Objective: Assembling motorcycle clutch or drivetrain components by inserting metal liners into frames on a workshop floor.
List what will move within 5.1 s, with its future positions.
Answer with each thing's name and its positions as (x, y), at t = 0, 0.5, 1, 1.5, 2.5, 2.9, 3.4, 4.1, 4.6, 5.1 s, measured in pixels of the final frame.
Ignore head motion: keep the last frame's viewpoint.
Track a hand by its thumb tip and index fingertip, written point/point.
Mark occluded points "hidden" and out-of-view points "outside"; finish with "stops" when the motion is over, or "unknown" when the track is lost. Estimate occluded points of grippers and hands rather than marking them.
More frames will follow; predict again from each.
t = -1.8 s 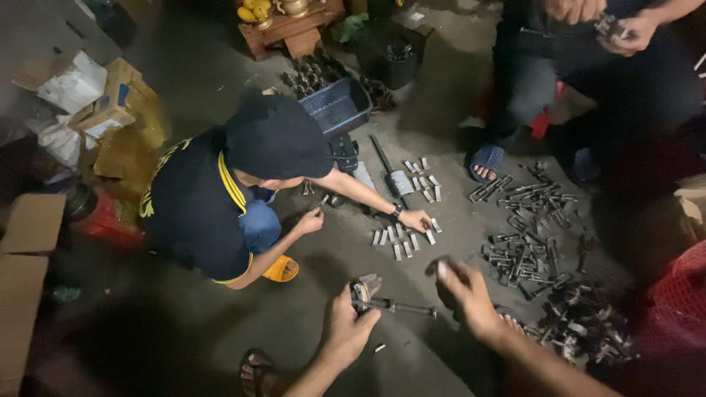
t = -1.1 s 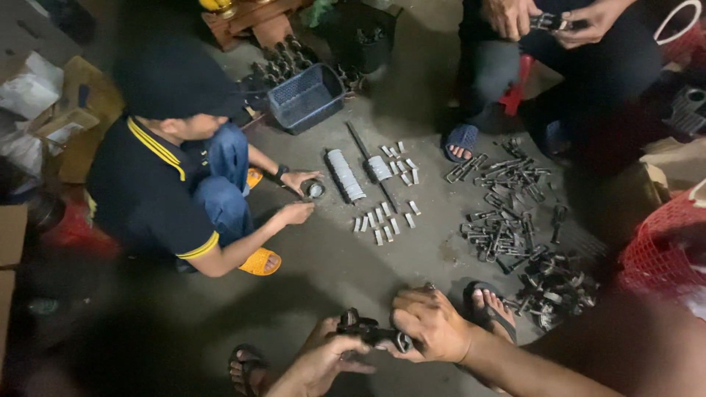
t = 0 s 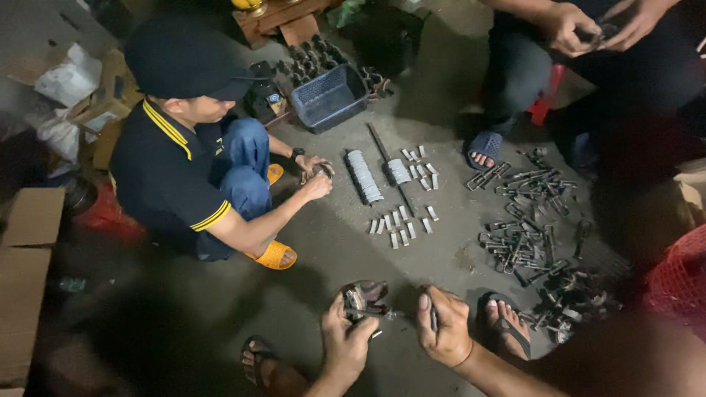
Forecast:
clutch shoe with metal screw clamp: (362, 300) (360, 299) (363, 299) (343, 291) (365, 282) (395, 273) (437, 287) (445, 281) stops
dark metal T-handle wrench: (430, 315) (429, 307) (422, 308) (409, 312) (413, 325) (429, 327) hidden hidden hidden hidden
curved metal liner strip: hidden hidden hidden hidden hidden hidden hidden (459, 267) (452, 280) hidden
left hand: (373, 320)/(372, 293) (373, 308)/(366, 277) (374, 305)/(367, 273) (349, 305)/(325, 239) (366, 313)/(357, 299) (397, 294)/(411, 290) (453, 303)/(443, 304) (459, 291)/(454, 294) stops
right hand: (421, 298)/(423, 303) (426, 288)/(422, 306) (426, 289)/(415, 309) (400, 308)/(405, 314) (403, 312)/(408, 335) (420, 299)/(422, 326) (496, 274)/(494, 271) (472, 269)/(478, 252) (468, 276)/(465, 266) (468, 274)/(465, 258)

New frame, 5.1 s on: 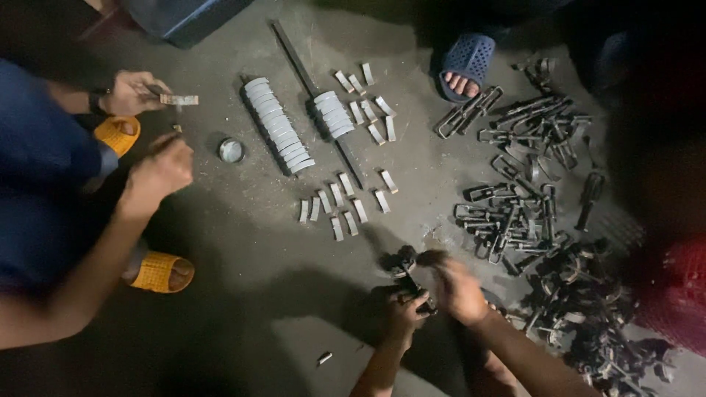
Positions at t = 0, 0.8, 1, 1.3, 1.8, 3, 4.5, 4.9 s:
clutch shoe with metal screw clamp: (405, 273) (405, 276) (405, 272) (406, 269) (420, 258) (423, 268) (415, 275) (416, 298)
dark metal T-handle wrench: hidden hidden hidden hidden (451, 284) (449, 287) (443, 292) (442, 313)
left hand: (424, 293)/(419, 290) (423, 293)/(419, 291) (424, 295)/(423, 297) (411, 294)/(408, 290) (420, 294)/(413, 293) (431, 300)/(423, 301) (425, 300)/(398, 252) (415, 304)/(416, 278)
right hand: (438, 277)/(436, 255) (436, 272)/(428, 253) (441, 243)/(442, 241) (468, 267)/(464, 268) (455, 284)/(455, 280) (457, 293)/(457, 286) (454, 301)/(449, 290) (452, 324)/(455, 300)

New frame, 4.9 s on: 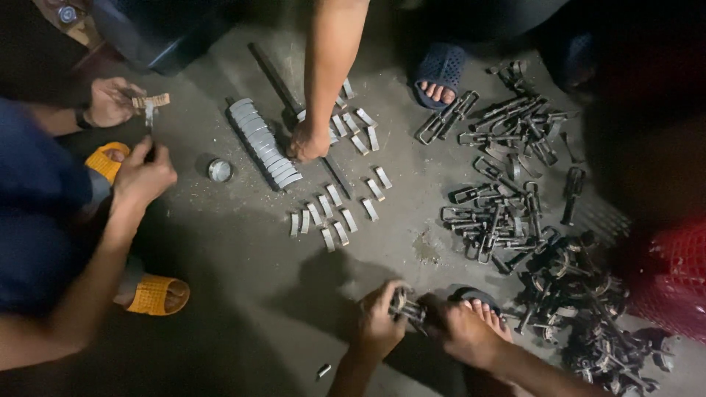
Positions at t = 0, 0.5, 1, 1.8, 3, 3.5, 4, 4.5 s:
clutch shoe with metal screw clamp: (404, 305) (355, 288) (364, 293) (393, 309) (386, 294) (399, 299) (405, 296) (403, 291)
dark metal T-handle wrench: (434, 318) (404, 284) (423, 276) (433, 293) (438, 298) (428, 300) (433, 313) (433, 314)
left hand: (404, 312)/(402, 286) (367, 290)/(351, 267) (372, 294)/(359, 277) (390, 314)/(390, 305) (394, 307)/(380, 281) (407, 310)/(399, 277) (403, 314)/(400, 277) (400, 304)/(399, 275)
right hand: (444, 328)/(447, 303) (428, 314)/(432, 298) (435, 275)/(421, 271) (428, 281)/(429, 284) (449, 303)/(444, 287) (406, 313)/(402, 293) (412, 302)/(410, 295) (414, 295)/(424, 278)

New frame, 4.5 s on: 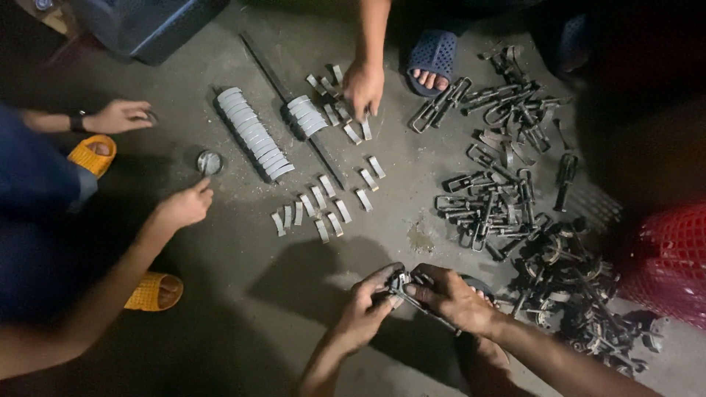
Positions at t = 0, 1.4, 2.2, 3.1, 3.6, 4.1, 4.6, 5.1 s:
clutch shoe with metal screw clamp: (400, 286) (405, 289) (394, 294) (394, 290) (393, 286) (392, 289) (382, 286) (377, 291)
dark metal T-handle wrench: (430, 309) (433, 314) (440, 320) (443, 313) (446, 316) (442, 307) (445, 302) (444, 286)
left hand: (397, 299)/(396, 269) (397, 301)/(403, 275) (399, 304)/(396, 270) (398, 303)/(393, 264) (396, 298)/(392, 263) (393, 300)/(393, 262) (388, 296)/(376, 271) (383, 297)/(373, 275)
right hand: (412, 290)/(421, 272) (415, 297)/(429, 278) (439, 332)/(435, 303) (460, 323)/(438, 296) (447, 323)/(439, 299) (437, 308)/(447, 314) (440, 276)/(433, 296) (434, 290)/(445, 275)

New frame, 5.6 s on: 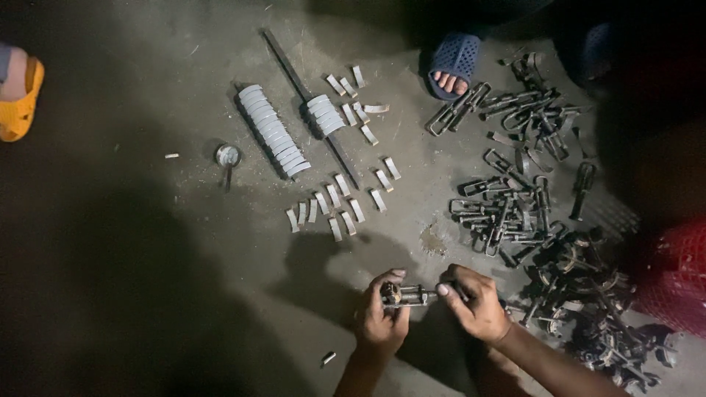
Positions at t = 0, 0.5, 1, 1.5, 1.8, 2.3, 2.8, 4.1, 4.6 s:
dark metal T-handle wrench: (456, 292) (451, 294) (450, 289) (442, 291) (435, 294) (435, 295) (436, 296) (449, 314) (446, 309)
left hand: (401, 299)/(395, 276) (400, 292)/(398, 279) (401, 293)/(391, 272) (408, 300)/(398, 279) (408, 305)/(403, 276) (408, 309)/(406, 271) (416, 304)/(407, 274) (400, 301)/(395, 276) (398, 304)/(400, 270)
right hand: (443, 288)/(452, 286) (445, 271)/(444, 284) (447, 279)/(445, 278) (424, 301)/(419, 286) (414, 301)/(413, 289) (416, 300)/(417, 294) (415, 300)/(413, 291) (456, 327)/(447, 301) (438, 314)/(435, 313)

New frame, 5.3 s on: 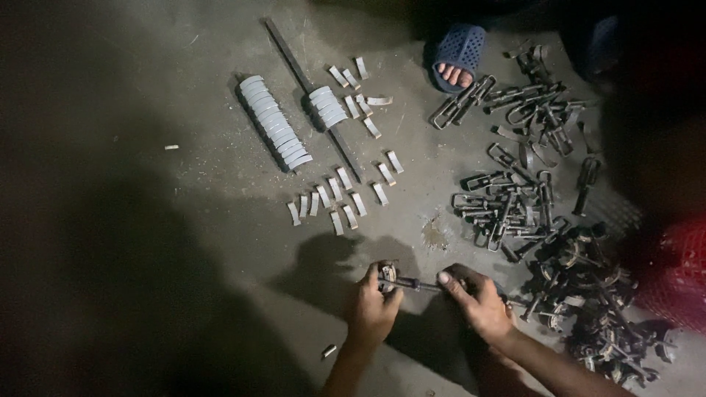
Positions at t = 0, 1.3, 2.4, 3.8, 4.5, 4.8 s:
clutch shoe with metal screw clamp: (393, 279) (419, 294) (427, 324) (396, 281) stops
dark metal T-handle wrench: (455, 288) (457, 296) (455, 355) (454, 314) stops
left hand: (399, 292)/(386, 269) (415, 295)/(413, 274) (414, 319)/(423, 305) (398, 294)/(382, 226) (403, 299)/(384, 223) (400, 297)/(377, 225)
right hand: (442, 279)/(445, 284) (463, 287)/(479, 284) (442, 327)/(475, 283) (444, 312)/(454, 300) (449, 307)/(459, 327) (454, 303)/(455, 321)

